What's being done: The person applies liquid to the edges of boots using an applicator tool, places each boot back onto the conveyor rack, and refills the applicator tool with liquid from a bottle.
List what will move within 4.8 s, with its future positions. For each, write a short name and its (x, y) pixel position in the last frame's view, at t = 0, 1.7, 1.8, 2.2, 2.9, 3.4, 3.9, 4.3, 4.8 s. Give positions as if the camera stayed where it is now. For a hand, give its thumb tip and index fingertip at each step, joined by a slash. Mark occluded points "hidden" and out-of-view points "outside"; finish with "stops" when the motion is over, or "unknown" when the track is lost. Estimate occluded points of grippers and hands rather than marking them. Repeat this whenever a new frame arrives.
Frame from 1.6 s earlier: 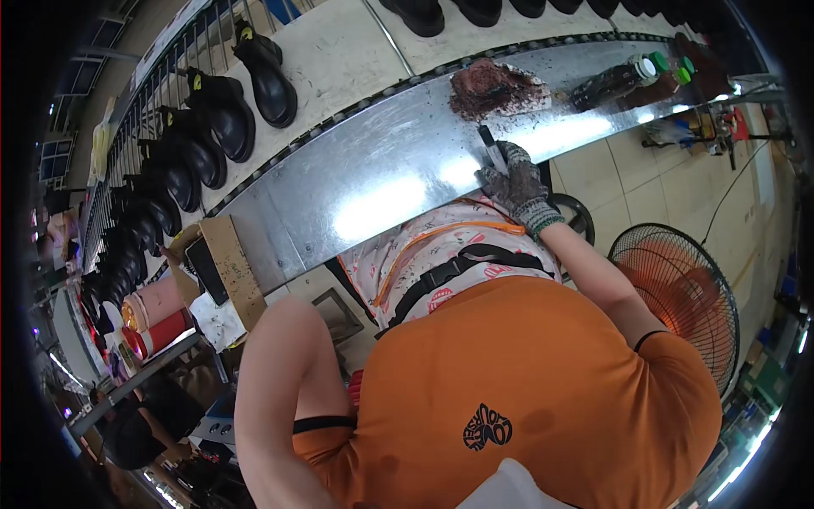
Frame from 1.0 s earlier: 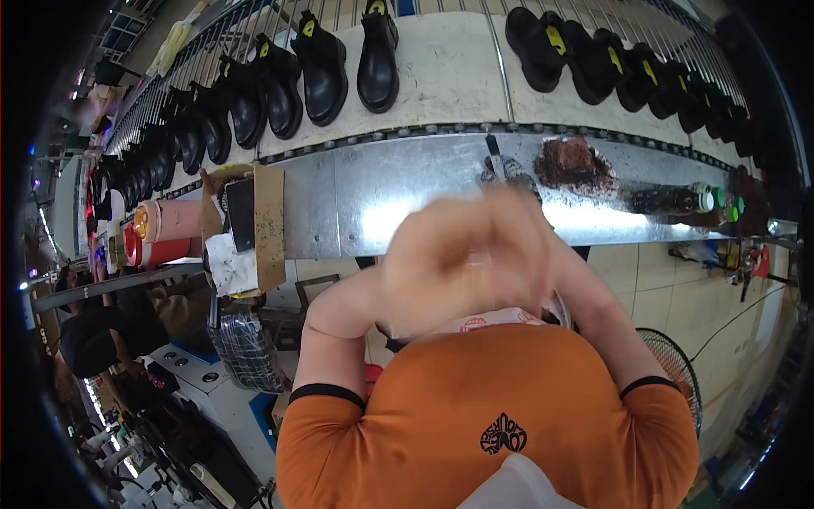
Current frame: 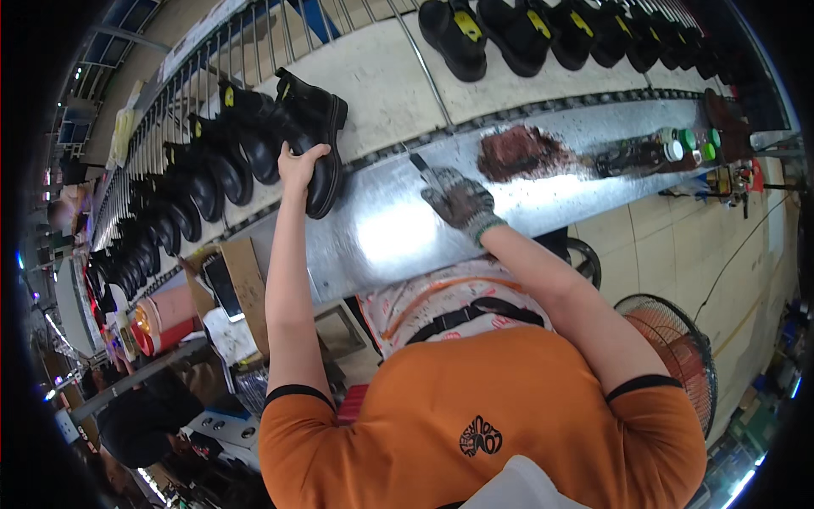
syringe applicator: (427, 174) (461, 201) (454, 205) (418, 219) (403, 216) (374, 220) (375, 234) (401, 239) (430, 240)
black ankle boot: (313, 137) (358, 257) (357, 258) (355, 262) (349, 257) (333, 238) (326, 231) (327, 227) (333, 212)
left hand: (329, 147)/(301, 136) (296, 233)/(344, 252) (298, 235)/(346, 252) (300, 242)/(347, 257) (282, 230)/(335, 251) (243, 218)/(288, 237) (237, 222)/(273, 234) (238, 220)/(268, 228) (240, 200)/(270, 200)
right hand: (427, 194)/(429, 171) (490, 241)/(482, 226) (484, 241)/(476, 225) (451, 278)/(442, 255) (439, 255)/(429, 249) (402, 245)/(398, 251) (397, 235)/(396, 250) (420, 236)/(426, 252) (451, 223)/(447, 244)

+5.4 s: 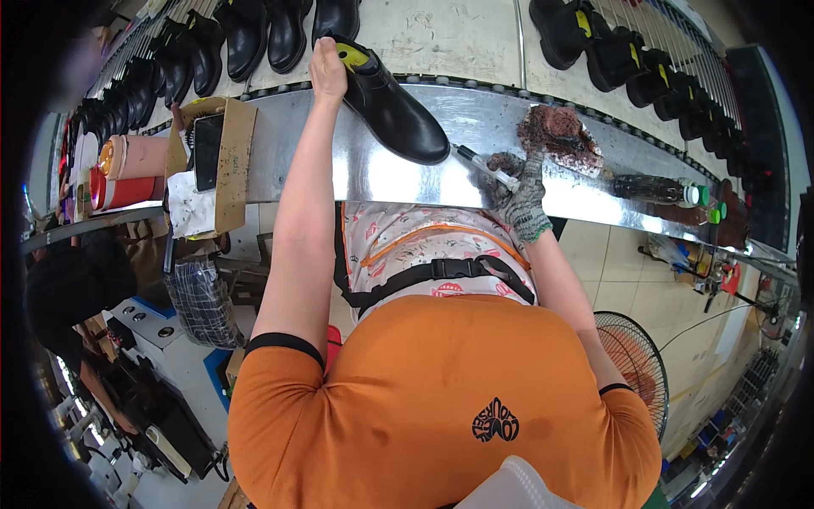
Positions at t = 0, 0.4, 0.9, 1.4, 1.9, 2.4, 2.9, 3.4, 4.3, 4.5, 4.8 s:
syringe applicator: (482, 165) (496, 160) (503, 150) (498, 146) (494, 164) (504, 190) (516, 210) (521, 210) (562, 194) (579, 183) (551, 181)
black ankle boot: (388, 108) (384, 107) (390, 126) (405, 144) (426, 154) (436, 156) (442, 149) (445, 138) (434, 114) (439, 70) (450, 3)
left hand: (325, 36)/(334, 43) (322, 41)/(310, 41) (339, 86)/(300, 90) (375, 147)/(320, 140) (408, 195)/(373, 160) (427, 194)/(406, 171) (435, 173)/(420, 164) (423, 149)/(433, 150) (396, 122)/(424, 128) (407, 74)/(423, 80) outside/(435, 2)
right hand: (542, 150)/(497, 161) (558, 145)/(509, 152) (564, 138)/(510, 143) (556, 131)/(502, 144) (526, 144)/(491, 166) (530, 170)/(505, 190) (558, 219)/(522, 233) (535, 241)/(525, 243) (560, 228)/(563, 207) (557, 194)/(588, 179) (538, 181)/(544, 169)

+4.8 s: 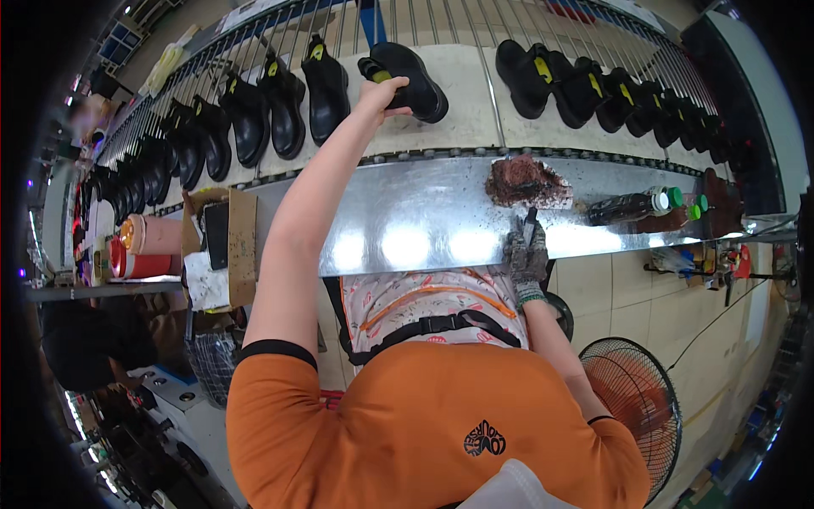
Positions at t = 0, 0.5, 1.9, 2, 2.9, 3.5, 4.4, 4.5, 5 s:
syringe applicator: (529, 228) (524, 234) (527, 233) (526, 232) (528, 227) (490, 231) (459, 195) (458, 197) (465, 195)
black ankle boot: (407, 81) (423, 80) stops
left hand: (406, 76)/(396, 81) (455, 120)/(461, 102) (451, 164)/(446, 147) (448, 169)/(441, 158) (450, 170)/(436, 142) (423, 199)/(413, 173) stops
right hand: (517, 231)/(522, 217) (510, 240)/(520, 230) (515, 238)/(519, 231) (509, 240)/(519, 231) (518, 233)/(520, 223) (478, 246)/(482, 236) (449, 205)/(460, 197) (448, 205)/(458, 198) (455, 208)/(460, 200)

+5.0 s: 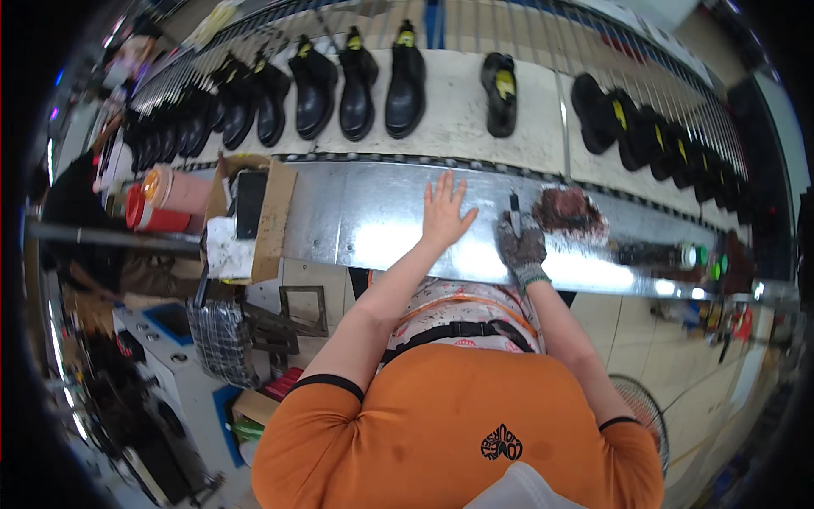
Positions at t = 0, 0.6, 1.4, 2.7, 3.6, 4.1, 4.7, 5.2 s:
syringe applicator: (515, 214) (520, 215) (514, 213) (512, 212) (512, 210) (560, 261) (548, 221) (568, 233)
left hand: (475, 210)/(463, 180) (478, 211)/(466, 181) (473, 209)/(462, 181) (470, 209)/(460, 180) (470, 208)/(460, 179) (471, 209)/(462, 181) (496, 495)/(492, 491) (503, 204)/(502, 193)
right hand: (504, 225)/(509, 218) (506, 221)/(518, 217) (503, 219)/(514, 217) (500, 222)/(506, 216) (502, 219)/(514, 212) (541, 265)/(541, 259) (518, 228)/(524, 216) (530, 223)/(542, 214)

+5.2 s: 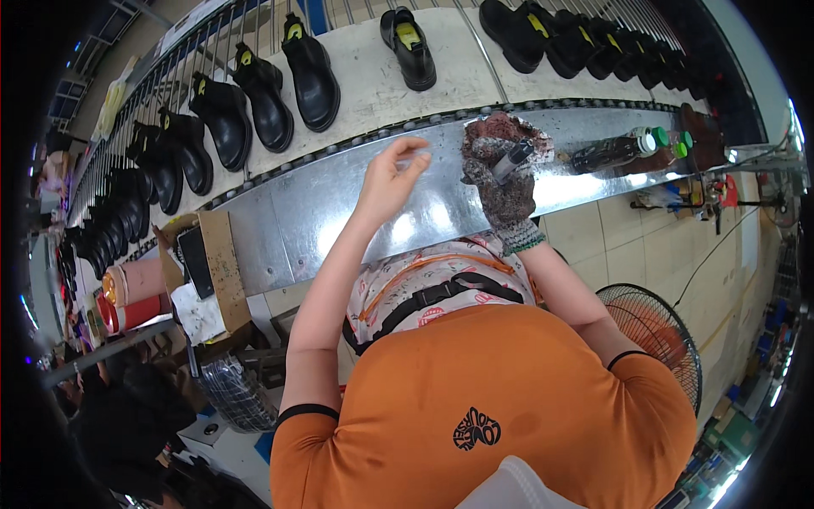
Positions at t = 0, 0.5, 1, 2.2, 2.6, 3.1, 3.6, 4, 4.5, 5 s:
syringe applicator: (511, 162) (526, 119) (561, 106) (682, 142) (677, 146) (666, 146) (672, 155) (678, 193) (693, 248) (657, 203)
left hand: (429, 158)/(426, 147) (397, 177)/(385, 151) (391, 177)/(379, 153) (384, 176)/(373, 152) (383, 178)/(371, 154) (381, 176)/(370, 152) (378, 173)/(366, 150) (371, 161)/(358, 136) (361, 153)/(351, 130) (395, 154)/(390, 123)
right hand: (467, 166)/(476, 153) (494, 132)/(523, 103) (525, 128)/(570, 93) (653, 142)/(657, 110) (648, 142)/(655, 121) (635, 141)/(645, 123) (642, 157)/(651, 135) (652, 214)/(664, 172) (664, 287)/(685, 230) (628, 241)/(632, 185)

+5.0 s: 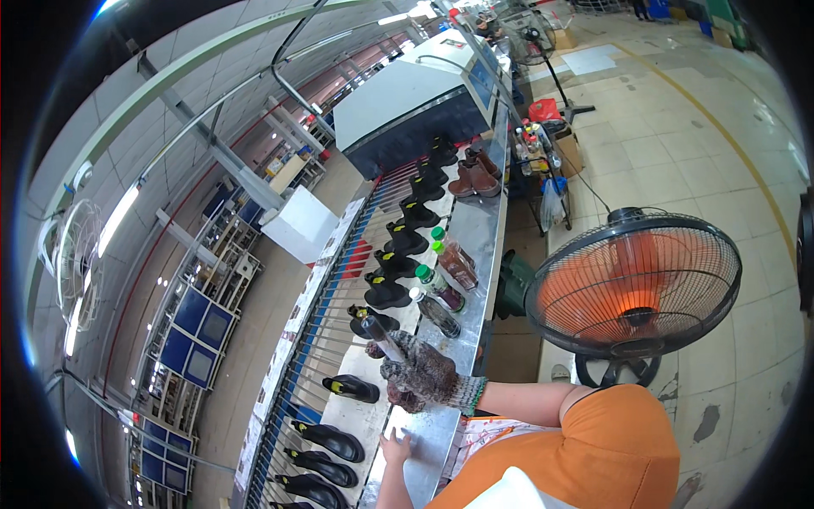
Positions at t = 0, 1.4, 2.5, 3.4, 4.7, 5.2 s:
syringe applicator: (384, 341) (379, 330) (467, 404) (442, 416) (450, 402) (433, 408)
black ankle boot: (329, 440) (329, 440) (329, 440) (335, 439) (383, 484) (352, 486)
left hand: (412, 437)/(394, 428) (430, 449)/(414, 444) (429, 448)/(413, 442) (333, 429)/(318, 447) (343, 487)/(353, 471) (318, 483)/(353, 479)
right hand: (381, 374)/(380, 351) (376, 353)/(375, 342) (472, 420)/(477, 410) (442, 429)/(448, 423) (453, 415)/(448, 395) (439, 417)/(437, 405)

